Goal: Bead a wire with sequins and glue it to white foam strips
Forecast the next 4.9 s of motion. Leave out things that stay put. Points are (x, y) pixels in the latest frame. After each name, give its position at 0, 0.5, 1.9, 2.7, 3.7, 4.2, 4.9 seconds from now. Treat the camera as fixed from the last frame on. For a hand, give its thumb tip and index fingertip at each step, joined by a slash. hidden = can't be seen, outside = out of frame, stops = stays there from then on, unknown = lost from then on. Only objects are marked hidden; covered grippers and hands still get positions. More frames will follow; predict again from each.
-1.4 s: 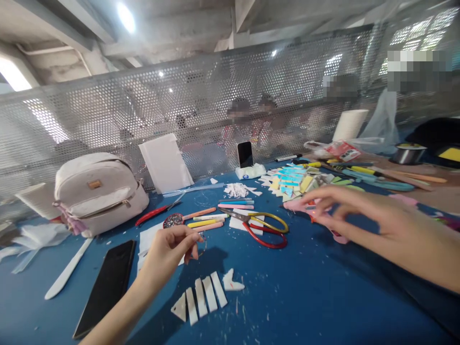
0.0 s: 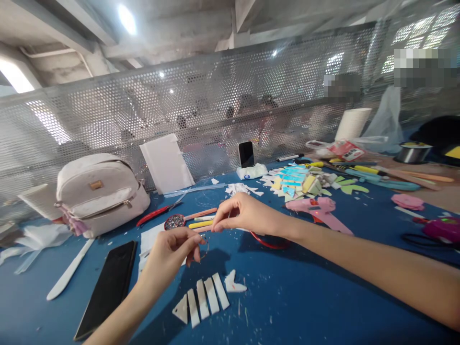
right hand: (213, 229)/(212, 231) (219, 206)/(226, 212) (217, 234)/(223, 238) (236, 211)/(246, 205) (259, 212)/(254, 215) (241, 198)/(242, 201) (244, 227)/(240, 229)

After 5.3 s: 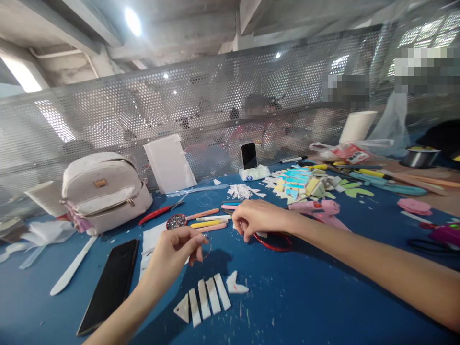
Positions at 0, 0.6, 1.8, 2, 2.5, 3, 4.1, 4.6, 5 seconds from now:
right hand: (247, 238)/(244, 237) (266, 256)/(246, 234) (263, 274)/(240, 245) (256, 261)/(237, 236) (262, 263)/(241, 232) (249, 244)/(232, 214) (253, 243)/(234, 218) (239, 230)/(223, 214) (242, 230)/(228, 219)

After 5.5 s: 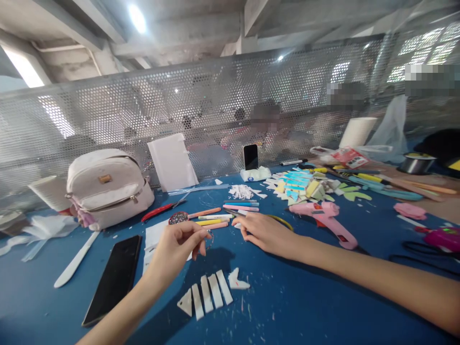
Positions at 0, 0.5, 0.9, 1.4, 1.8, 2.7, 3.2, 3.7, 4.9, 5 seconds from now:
right hand: (247, 234)/(236, 229) (231, 225)/(225, 222) (233, 226)/(226, 226) (234, 227)/(229, 227) (235, 227)/(230, 228) (231, 227)/(227, 226) (232, 228)/(228, 231) (235, 223)/(232, 224) (248, 239)/(245, 240) (248, 240)/(245, 240)

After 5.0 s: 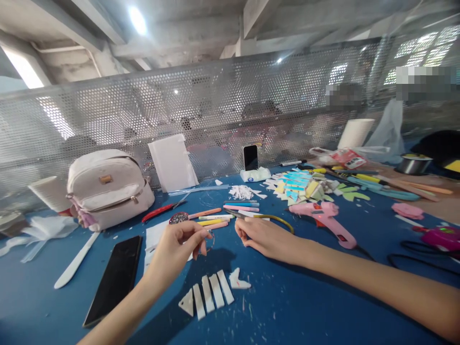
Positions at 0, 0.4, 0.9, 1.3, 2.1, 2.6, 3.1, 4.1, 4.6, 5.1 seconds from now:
right hand: (249, 240)/(246, 240) (250, 242)/(245, 243) (246, 239)/(243, 238) (248, 239)/(243, 240) (249, 240)/(246, 241) (245, 239)/(242, 239) (247, 239)/(245, 239) (237, 184)/(236, 179) (235, 182)/(234, 178) (233, 181)/(234, 178)

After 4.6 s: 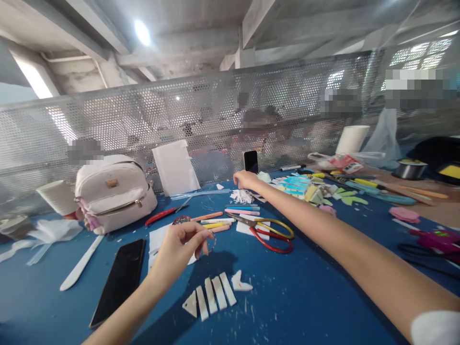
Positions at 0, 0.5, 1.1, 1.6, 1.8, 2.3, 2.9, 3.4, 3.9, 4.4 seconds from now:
thin beaded wire loop: (213, 241) (212, 242) (214, 241) (223, 253) stops
left hand: (210, 229)/(212, 244) (210, 228)/(212, 242) (212, 230)/(212, 247) (219, 242)/(222, 257) (220, 244)/(223, 257) (220, 249)/(223, 245) (220, 243)/(222, 247) (219, 245)/(221, 253) (219, 248)/(223, 254) (221, 250)/(222, 257)
right hand: (235, 187)/(235, 183) (234, 185)/(234, 182) (218, 225)/(213, 229) (225, 250)/(228, 250) (227, 249)/(230, 251) (227, 248)/(230, 250) (227, 248)/(229, 249) (227, 246)/(228, 246) (226, 247)/(227, 247) (228, 250)/(225, 243)

